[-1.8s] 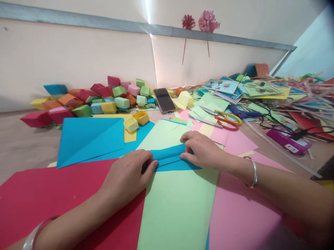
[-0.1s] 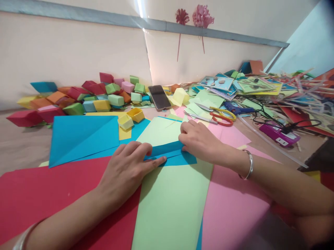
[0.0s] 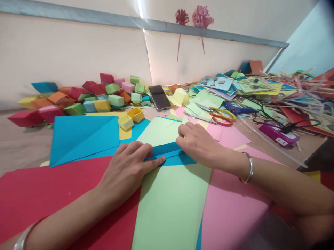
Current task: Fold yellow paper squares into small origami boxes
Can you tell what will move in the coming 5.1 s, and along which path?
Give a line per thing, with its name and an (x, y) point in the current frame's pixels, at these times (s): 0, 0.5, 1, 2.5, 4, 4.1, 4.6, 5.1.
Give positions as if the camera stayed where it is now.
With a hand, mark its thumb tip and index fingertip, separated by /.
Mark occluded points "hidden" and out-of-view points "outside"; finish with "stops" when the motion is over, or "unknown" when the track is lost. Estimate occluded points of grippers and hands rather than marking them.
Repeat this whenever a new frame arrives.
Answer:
left hand: (153, 160)/(164, 159) (155, 158)/(164, 160) (137, 170)/(143, 177) (163, 177)/(166, 159) (157, 160)/(155, 160) (159, 163)/(155, 163) (155, 160)/(154, 165) (153, 157)/(151, 163)
right hand: (182, 143)/(183, 147) (180, 169)/(183, 172) (187, 168)/(194, 175) (179, 145)/(176, 138) (174, 142)/(179, 149) (177, 145)/(181, 151) (187, 149)/(186, 153) (178, 150)/(185, 151)

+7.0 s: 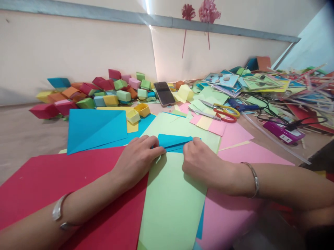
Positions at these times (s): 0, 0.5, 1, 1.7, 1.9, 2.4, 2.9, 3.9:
small flat blue paper rectangle: (175, 140) (175, 140) (175, 140) (184, 135) (186, 132) (189, 138) stops
left hand: (158, 149)/(162, 153) (162, 151)/(170, 151) (143, 152)/(140, 167) (160, 157)/(153, 164) (157, 153)/(154, 161) (152, 150)/(155, 154) (157, 146)/(156, 148) (160, 149)/(161, 152)
right hand: (192, 158)/(195, 165) (194, 158)/(198, 166) (198, 155)/(200, 166) (210, 145)/(208, 153) (204, 138)/(201, 144) (187, 140)/(186, 146) (181, 139)/(180, 141) (173, 145)/(177, 151)

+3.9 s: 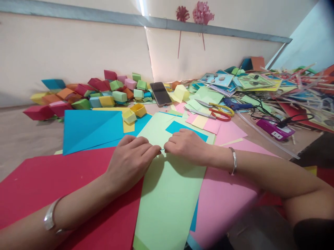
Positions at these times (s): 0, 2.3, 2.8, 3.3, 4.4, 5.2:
folded blue paper strip: (162, 149) (162, 127) (159, 125) (159, 112) (151, 116) (152, 116)
right hand: (169, 144)/(172, 150) (179, 127)/(180, 130) (178, 127)/(179, 130) (173, 124)/(168, 116) (169, 136)/(169, 139) (170, 136)/(173, 134)

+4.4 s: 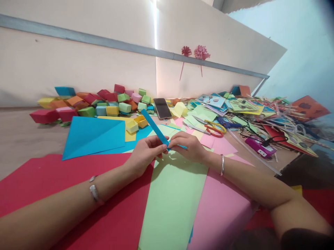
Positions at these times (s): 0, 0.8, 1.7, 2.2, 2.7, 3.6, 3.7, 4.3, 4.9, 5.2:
folded blue paper strip: (156, 128) (156, 128) (164, 124) (169, 124) (165, 129) (171, 136) (170, 139) (170, 138) (167, 128) (162, 124)
left hand: (172, 144)/(169, 141) (174, 149)/(169, 144) (172, 145)/(166, 146) (170, 145)/(167, 148) (169, 146)/(166, 148) (167, 146)/(166, 144) (166, 146)/(165, 145) (166, 144)/(166, 148) (168, 142)/(165, 152) (170, 143)/(164, 148)
right hand: (170, 147)/(169, 150) (170, 147)/(173, 146) (169, 146)/(172, 145) (171, 145)/(167, 145) (169, 145)/(167, 144) (171, 144)/(168, 145) (170, 144)/(168, 145) (170, 144)/(169, 148) (170, 144)/(170, 151) (170, 145)/(171, 145)

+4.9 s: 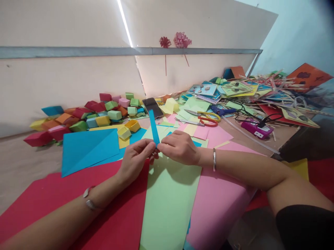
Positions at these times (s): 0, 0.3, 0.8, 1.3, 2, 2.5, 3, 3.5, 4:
folded blue paper strip: (154, 128) (148, 126) (153, 133) (148, 160) (163, 166) (160, 173) (161, 164) (162, 133) (161, 133)
left hand: (156, 142)/(156, 152) (159, 143)/(155, 149) (163, 145)/(158, 147) (158, 147)/(154, 148) (163, 146)/(158, 146) (164, 148)/(158, 142) (159, 143)/(154, 143) (161, 144)/(158, 141) (163, 146)/(160, 144)

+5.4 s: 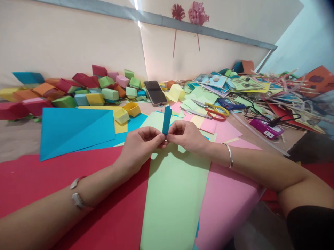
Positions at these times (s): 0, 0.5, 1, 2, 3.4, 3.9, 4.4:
folded blue paper strip: (166, 121) (163, 118) (165, 120) (163, 152) (163, 152) (164, 130) (164, 129)
left hand: (168, 135)/(163, 138) (168, 135)/(159, 134) (169, 137)/(165, 135) (168, 139)/(162, 137) (166, 134)/(158, 130) (165, 134)/(160, 134) (170, 141)/(162, 135)
right hand: (165, 139)/(170, 136) (166, 138)/(170, 132) (166, 139)/(170, 132) (169, 138)/(167, 140) (165, 136)/(166, 142) (168, 137)/(168, 136) (165, 138)/(168, 135)

